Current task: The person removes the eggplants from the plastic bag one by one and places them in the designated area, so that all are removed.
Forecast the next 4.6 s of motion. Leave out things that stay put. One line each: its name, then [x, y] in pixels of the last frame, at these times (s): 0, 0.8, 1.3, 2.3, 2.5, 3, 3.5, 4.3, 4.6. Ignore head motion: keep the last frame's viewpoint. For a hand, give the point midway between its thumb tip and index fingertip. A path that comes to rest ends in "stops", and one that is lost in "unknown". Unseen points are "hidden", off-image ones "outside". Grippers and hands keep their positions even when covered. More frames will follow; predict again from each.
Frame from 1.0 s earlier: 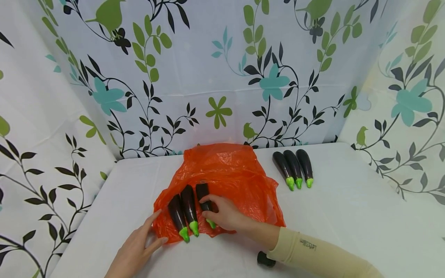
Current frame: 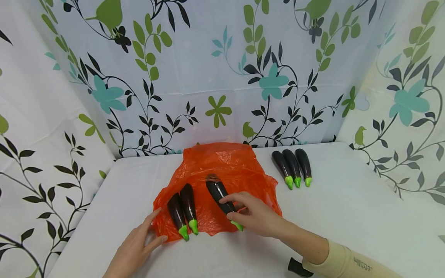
dark purple eggplant: [222, 199] [270, 166] [307, 147] [317, 167] [317, 167] [314, 167] stops
right hand: [220, 210] [272, 181] [302, 154] [311, 169] [310, 169] [309, 169] [313, 164] [289, 152] [273, 162]

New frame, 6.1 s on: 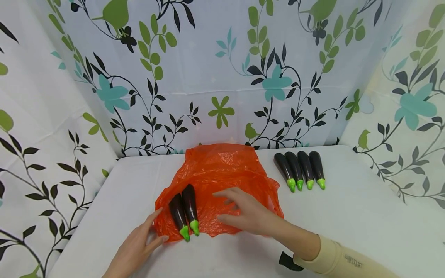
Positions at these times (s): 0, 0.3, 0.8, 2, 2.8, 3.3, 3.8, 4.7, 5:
dark purple eggplant: [189, 206] [189, 206] [189, 206] [191, 206] [192, 206] [197, 210] [205, 214] [255, 185] [276, 182]
right hand: [211, 206] [201, 208] [193, 213] [186, 217] [186, 218] [192, 220] [206, 231] [257, 208] [277, 202]

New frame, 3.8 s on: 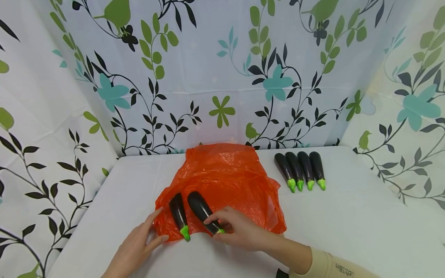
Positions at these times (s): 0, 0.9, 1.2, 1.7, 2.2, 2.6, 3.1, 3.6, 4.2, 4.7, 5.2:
dark purple eggplant: [205, 214] [256, 184] [277, 182] [299, 181] [305, 191] [302, 203] [305, 212] stops
right hand: [206, 230] [258, 208] [277, 202] [296, 196] [300, 200] [298, 212] [300, 220] [300, 221] [302, 215] [302, 191] [281, 186]

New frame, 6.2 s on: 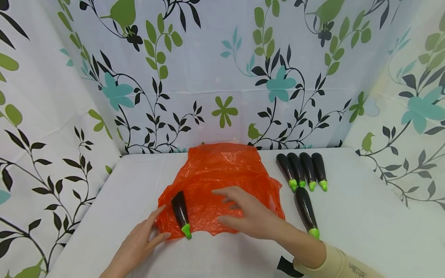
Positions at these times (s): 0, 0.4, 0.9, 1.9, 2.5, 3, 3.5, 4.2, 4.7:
dark purple eggplant: [181, 212] [181, 212] [181, 212] [181, 212] [181, 211] [181, 211] [184, 209] [197, 198] [211, 205]
right hand: [210, 205] [194, 211] [186, 213] [183, 222] [178, 224] [174, 228] [178, 223] [196, 212] [213, 217]

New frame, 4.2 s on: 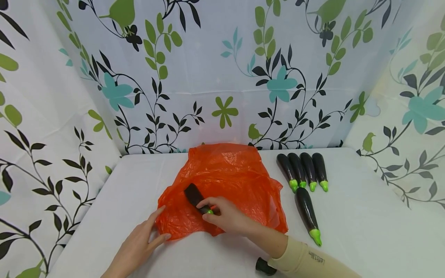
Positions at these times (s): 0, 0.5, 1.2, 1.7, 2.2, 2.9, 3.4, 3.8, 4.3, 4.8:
dark purple eggplant: [197, 199] [212, 206] [230, 211] [257, 203] [296, 193] [328, 204] [325, 211] stops
right hand: [196, 213] [214, 218] [239, 226] [268, 220] [300, 205] [326, 212] [323, 218] [321, 221] stops

